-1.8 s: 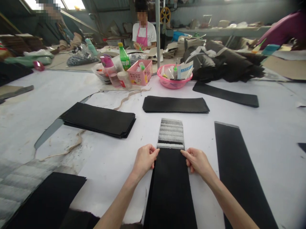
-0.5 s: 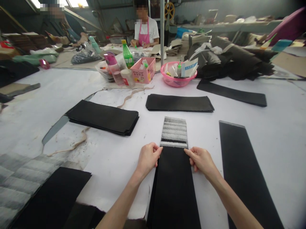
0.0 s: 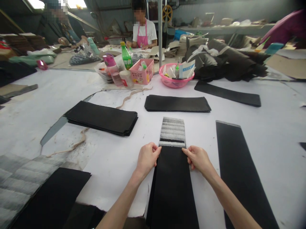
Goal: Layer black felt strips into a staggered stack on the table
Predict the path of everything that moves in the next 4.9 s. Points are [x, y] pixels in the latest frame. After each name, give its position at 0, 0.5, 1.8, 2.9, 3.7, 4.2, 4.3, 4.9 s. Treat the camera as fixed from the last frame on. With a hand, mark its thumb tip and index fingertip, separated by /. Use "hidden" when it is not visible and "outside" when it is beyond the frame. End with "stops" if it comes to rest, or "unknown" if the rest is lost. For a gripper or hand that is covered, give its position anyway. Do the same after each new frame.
black felt strip: [173, 186] [174, 189] [174, 192] [173, 196] [174, 197] [175, 198] [175, 197] [176, 200]
left hand: [161, 147]/[158, 153] [161, 149]/[162, 144] [166, 147]/[167, 148] [168, 148]/[168, 146] [169, 149]/[172, 145] [168, 149]/[172, 145] [168, 149]/[171, 145] [163, 150]/[167, 145]
right hand: [183, 148]/[187, 156] [183, 148]/[188, 155] [176, 145]/[176, 143] [176, 148]/[172, 146] [178, 149]/[173, 148] stops

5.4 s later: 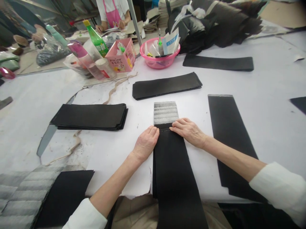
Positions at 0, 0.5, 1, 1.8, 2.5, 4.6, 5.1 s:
black felt strip: [176, 176] [177, 178] [178, 178] [177, 177] [176, 170] [227, 159] [180, 111]
right hand: [175, 131]/[170, 129] [175, 130]/[171, 130] [178, 131]/[173, 129] [184, 131]/[176, 129] [186, 132]/[179, 130] [271, 83]/[271, 89] [233, 78]/[236, 83]

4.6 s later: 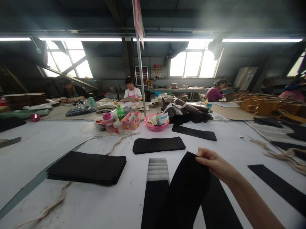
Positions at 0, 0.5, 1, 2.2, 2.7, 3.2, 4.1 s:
black felt strip: [184, 197] [166, 169] [159, 143] stops
black felt strip with gray edge: [154, 202] [154, 202] [154, 202] [154, 202] [154, 202] outside outside
right hand: [197, 158]/[201, 160] [195, 149]/[199, 152] [179, 139]/[181, 141] [165, 181]/[166, 177] [166, 182]/[164, 178] [167, 182]/[164, 182] [165, 183]/[162, 178]

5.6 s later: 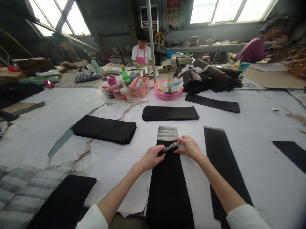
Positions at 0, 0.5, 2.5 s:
black felt strip with gray edge: [169, 188] [172, 191] [172, 196]
left hand: [164, 153]/[163, 155] [164, 162]/[165, 157] [166, 165]/[166, 156]
right hand: [175, 151]/[174, 141] [177, 143]/[175, 141] unknown

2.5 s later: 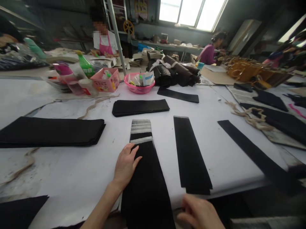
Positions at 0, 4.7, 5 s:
black felt strip: [190, 151] [150, 187] [148, 181]
left hand: [139, 156]/[139, 148] [111, 204]/[111, 204] [134, 158]/[133, 161]

